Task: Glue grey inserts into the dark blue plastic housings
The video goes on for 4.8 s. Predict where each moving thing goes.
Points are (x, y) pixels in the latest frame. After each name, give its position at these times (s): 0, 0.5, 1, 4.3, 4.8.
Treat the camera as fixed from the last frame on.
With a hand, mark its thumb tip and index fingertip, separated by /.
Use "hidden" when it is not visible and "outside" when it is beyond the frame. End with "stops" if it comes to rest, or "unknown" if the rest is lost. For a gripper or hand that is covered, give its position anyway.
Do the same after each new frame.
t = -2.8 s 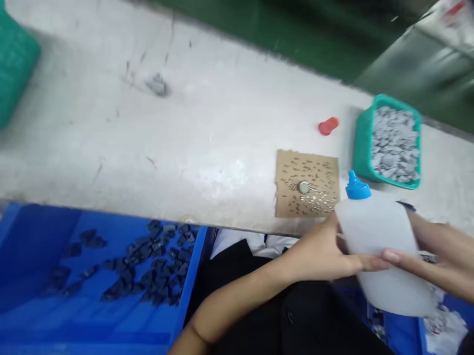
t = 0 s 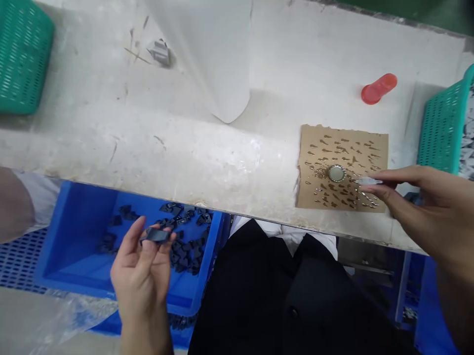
dark blue plastic housing: (157, 235) (298, 214) (303, 216) hidden hidden
small grey insert: (368, 181) (362, 179) (356, 176) hidden hidden
left hand: (154, 233)/(146, 217) (314, 228)/(299, 209) (326, 250)/(309, 210) unknown

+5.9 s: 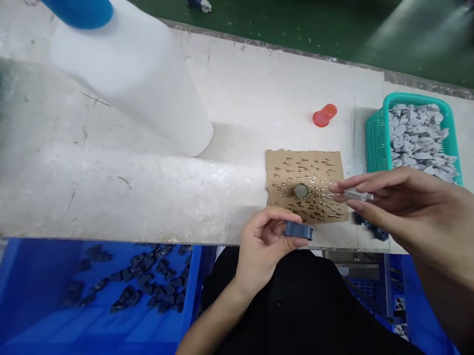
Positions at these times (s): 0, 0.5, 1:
dark blue plastic housing: (298, 231) (283, 225) (271, 228)
small grey insert: (358, 195) (349, 205) (323, 200)
left hand: (317, 250)/(296, 224) (280, 230)/(288, 219) (280, 244)/(280, 227)
right hand: (348, 207)/(357, 195) (348, 221)/(344, 204) (324, 205)/(326, 199)

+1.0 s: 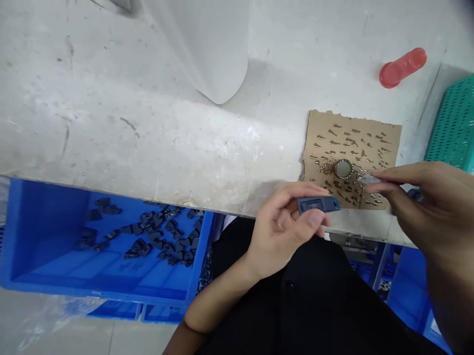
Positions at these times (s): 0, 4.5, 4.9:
dark blue plastic housing: hidden (341, 213) (314, 200)
small grey insert: hidden (425, 184) (396, 182)
left hand: (333, 225)/(330, 205) (377, 246)/(341, 203) (328, 202)/(320, 187)
right hand: (368, 186)/(376, 181) (441, 176)/(423, 175) (393, 192)/(392, 179)

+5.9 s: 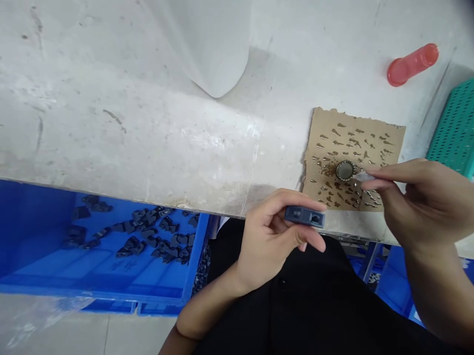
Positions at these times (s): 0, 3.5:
left hand: (334, 241)/(328, 214) (271, 288)/(249, 234)
right hand: (361, 180)/(368, 177) outside/(464, 175)

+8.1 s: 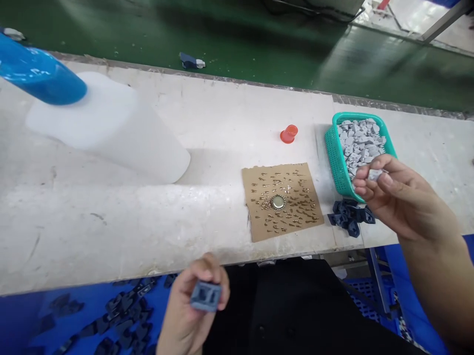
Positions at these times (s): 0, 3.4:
dark blue plastic housing: (206, 296) (238, 225)
small grey insert: (376, 175) (253, 218)
left hand: (206, 304)/(212, 281) (241, 231)/(240, 216)

